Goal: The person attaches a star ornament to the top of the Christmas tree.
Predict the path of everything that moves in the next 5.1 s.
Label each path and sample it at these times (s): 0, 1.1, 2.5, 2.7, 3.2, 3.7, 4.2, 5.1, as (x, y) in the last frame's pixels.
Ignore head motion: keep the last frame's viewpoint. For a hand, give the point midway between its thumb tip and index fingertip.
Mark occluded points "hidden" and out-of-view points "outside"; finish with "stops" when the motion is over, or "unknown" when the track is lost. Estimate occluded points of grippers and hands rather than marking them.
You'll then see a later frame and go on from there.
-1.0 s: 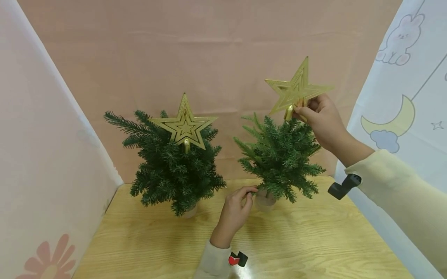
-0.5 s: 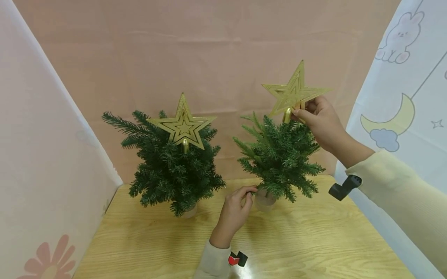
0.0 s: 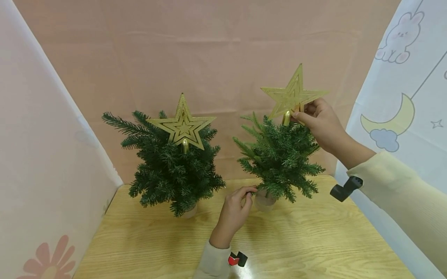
gold star tree topper: (293, 96) (290, 103) (288, 106) (286, 106) (285, 107) (290, 104) stops
right hand: (300, 105) (295, 111) (295, 113) (295, 114) (294, 116) (296, 115) (296, 118) (301, 111)

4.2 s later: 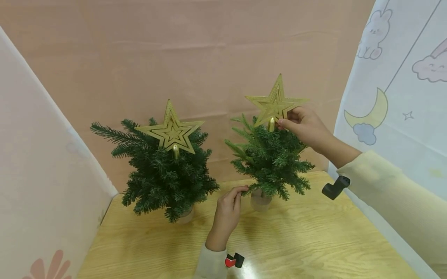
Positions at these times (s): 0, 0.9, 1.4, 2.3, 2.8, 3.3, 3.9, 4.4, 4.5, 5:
gold star tree topper: (276, 104) (276, 105) (272, 108) (269, 112) (268, 113) (270, 113) (273, 110) stops
right hand: (282, 117) (287, 111) (283, 110) (282, 111) (282, 112) (282, 113) (284, 112) (286, 111) stops

